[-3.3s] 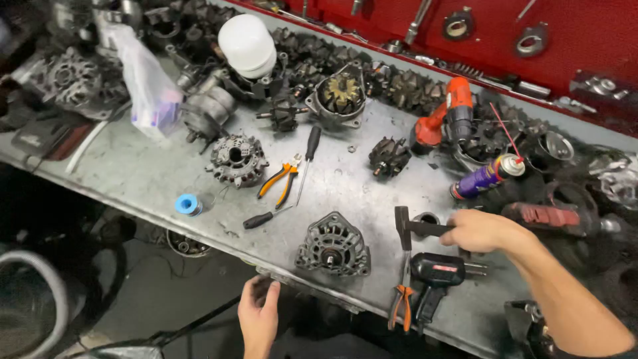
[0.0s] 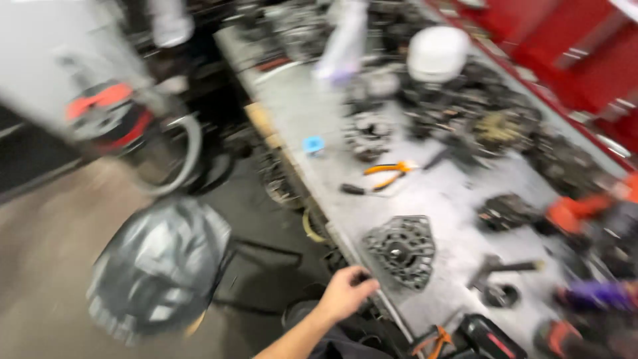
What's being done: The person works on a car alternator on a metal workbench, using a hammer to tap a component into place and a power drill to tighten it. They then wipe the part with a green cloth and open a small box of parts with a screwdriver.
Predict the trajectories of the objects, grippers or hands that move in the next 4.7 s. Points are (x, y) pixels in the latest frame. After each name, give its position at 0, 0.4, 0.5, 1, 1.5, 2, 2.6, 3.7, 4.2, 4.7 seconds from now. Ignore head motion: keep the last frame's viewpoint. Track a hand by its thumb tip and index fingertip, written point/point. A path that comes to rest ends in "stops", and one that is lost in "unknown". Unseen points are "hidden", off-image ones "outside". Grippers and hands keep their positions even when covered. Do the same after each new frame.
slotted alternator housing with rotor: (401, 251) (401, 251) (401, 251) (412, 274) (408, 268) (414, 263) (400, 271) (394, 268) (391, 267) (388, 264)
long steel socket: hidden hidden outside (452, 344) (452, 294) (456, 276) (455, 282) (486, 261) (457, 266) (452, 258)
left hand: (375, 286)/(376, 281) (438, 249)/(444, 220) (437, 261)/(453, 234) (425, 264)/(425, 245) (413, 280)/(399, 245) (432, 250)/(407, 227) (439, 281)/(453, 275) (475, 266)/(480, 248) (449, 270)/(458, 263) (442, 262)/(447, 261)

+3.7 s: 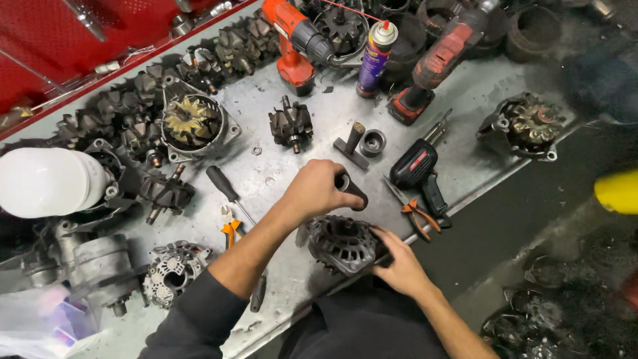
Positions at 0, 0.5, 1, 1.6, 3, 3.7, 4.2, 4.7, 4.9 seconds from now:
black-handled hammer: (352, 145) (352, 145) (352, 145) (352, 145) (368, 166) (347, 193) (345, 158) (348, 190) (357, 170)
slotted alternator housing with rotor: (341, 243) (341, 245) (338, 249) (334, 252) (340, 264) (347, 273) stops
long steel socket: (350, 190) (349, 204) (341, 208) (329, 208) (326, 214) (335, 221) (333, 225) stops
left hand: (357, 205)/(336, 191) (355, 216)/(344, 201) (349, 226)/(343, 213) (341, 234)/(343, 206) (343, 231)/(340, 219) (350, 239)/(344, 227) (348, 243)/(343, 234) (347, 246)/(342, 237) (344, 236)/(338, 227)
right hand: (373, 267)/(371, 229) (372, 267)/(367, 232) (378, 262)/(366, 232) (452, 143)/(384, 147) (404, 201)/(393, 200) (382, 207)/(395, 212) (381, 194)/(394, 201) (387, 214)/(402, 219) (392, 196)/(396, 199)

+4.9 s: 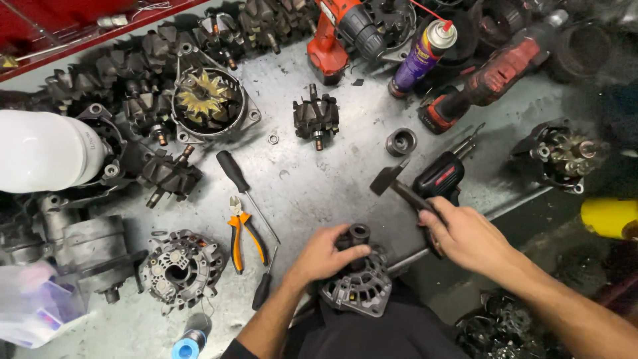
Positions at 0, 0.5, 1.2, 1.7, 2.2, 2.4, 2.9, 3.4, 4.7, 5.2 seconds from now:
black-handled hammer: (404, 191) (379, 182) (373, 179) (381, 180) stops
slotted alternator housing with rotor: (357, 281) (346, 276) (346, 276) (348, 275) (345, 234) (340, 222) (340, 225) (341, 202) stops
long steel socket: (357, 237) (292, 174) (299, 178) stops
grooved metal pulley: (401, 142) (401, 142) (401, 142) (401, 142) (401, 142) (401, 142) (404, 138) (401, 189) (366, 199) (364, 198)
left hand: (366, 250)/(358, 237) (308, 178)/(287, 175) (308, 222)/(288, 210) (330, 306)/(309, 295) (317, 251)/(312, 244) (309, 223)/(315, 218) (343, 230)/(320, 210) (336, 211)/(321, 188) (346, 217)/(334, 178) (345, 220)/(335, 179)
right hand: (426, 216)/(426, 217) (394, 203)/(398, 188) (399, 243)/(398, 218) (393, 278)/(384, 250) (380, 261)/(388, 245) (379, 239)/(398, 225) (396, 148)/(410, 131) (394, 197)/(397, 180) (376, 203)/(373, 197) (386, 215)/(370, 186)

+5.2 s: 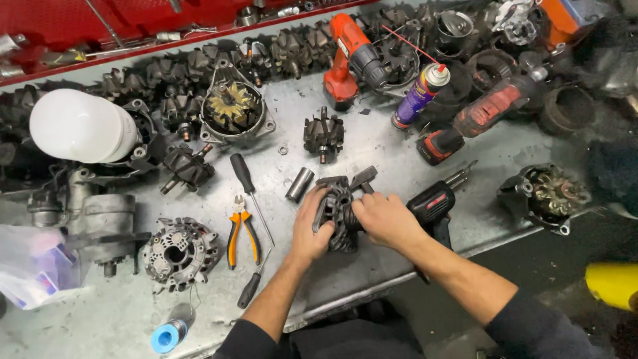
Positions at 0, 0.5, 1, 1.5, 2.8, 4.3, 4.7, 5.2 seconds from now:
grooved metal pulley: (355, 213) (366, 220) (358, 217) (358, 217) (355, 220) (354, 215) stops
left hand: (335, 227)/(330, 189) (339, 225)/(336, 186) (276, 184)/(270, 173) (287, 145)/(282, 145) (336, 218)/(323, 206) (337, 213)/(317, 194) stops
right hand: (373, 233)/(361, 202) (351, 219)/(368, 225) (427, 234)/(419, 236) (467, 305)/(460, 297) (368, 223)/(366, 218) (364, 214)/(365, 212) stops

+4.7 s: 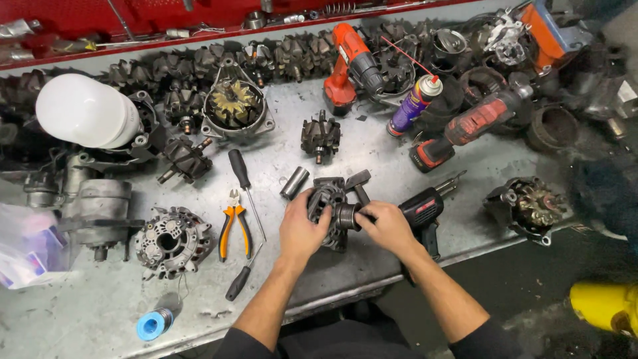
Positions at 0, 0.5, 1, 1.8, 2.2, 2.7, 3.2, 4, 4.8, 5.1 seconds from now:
worn red and black impact driver: (475, 120) (475, 120) (475, 120) (475, 120) (475, 120) (475, 120) (475, 120) (472, 125) (533, 200) (446, 263)
right hand: (357, 215)/(359, 214) (355, 217)/(357, 212) (355, 220)/(354, 211) (355, 221)/(355, 210) (353, 220)/(354, 214) (352, 221)/(351, 215) (352, 222)/(353, 216) (423, 162)/(449, 165) (486, 229)/(487, 198) (432, 290)/(433, 279)

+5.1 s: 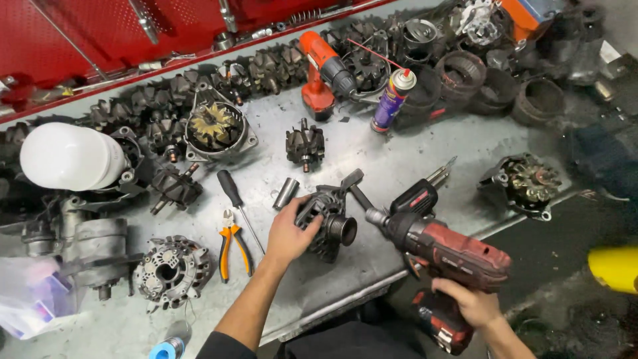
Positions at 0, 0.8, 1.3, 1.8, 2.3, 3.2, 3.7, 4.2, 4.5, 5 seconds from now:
worn red and black impact driver: (449, 254) (419, 250) (417, 251) (412, 254) (414, 255) (405, 243) (407, 253) (410, 247) (406, 239) (396, 236)
left hand: (318, 220)/(309, 198) (314, 246)/(305, 195) (308, 235)/(312, 214) (306, 239)/(306, 221) (312, 245)/(318, 219) (318, 253)/(320, 217) (315, 248)/(318, 218) stops
right hand: (440, 283)/(441, 271) (416, 276)/(404, 271) (407, 281)/(398, 270) (403, 285)/(391, 273) (407, 286)/(397, 271) (400, 276)/(407, 283) (399, 292)/(399, 268) (401, 281)/(401, 284) (402, 274)/(402, 277) (391, 274)/(396, 281)

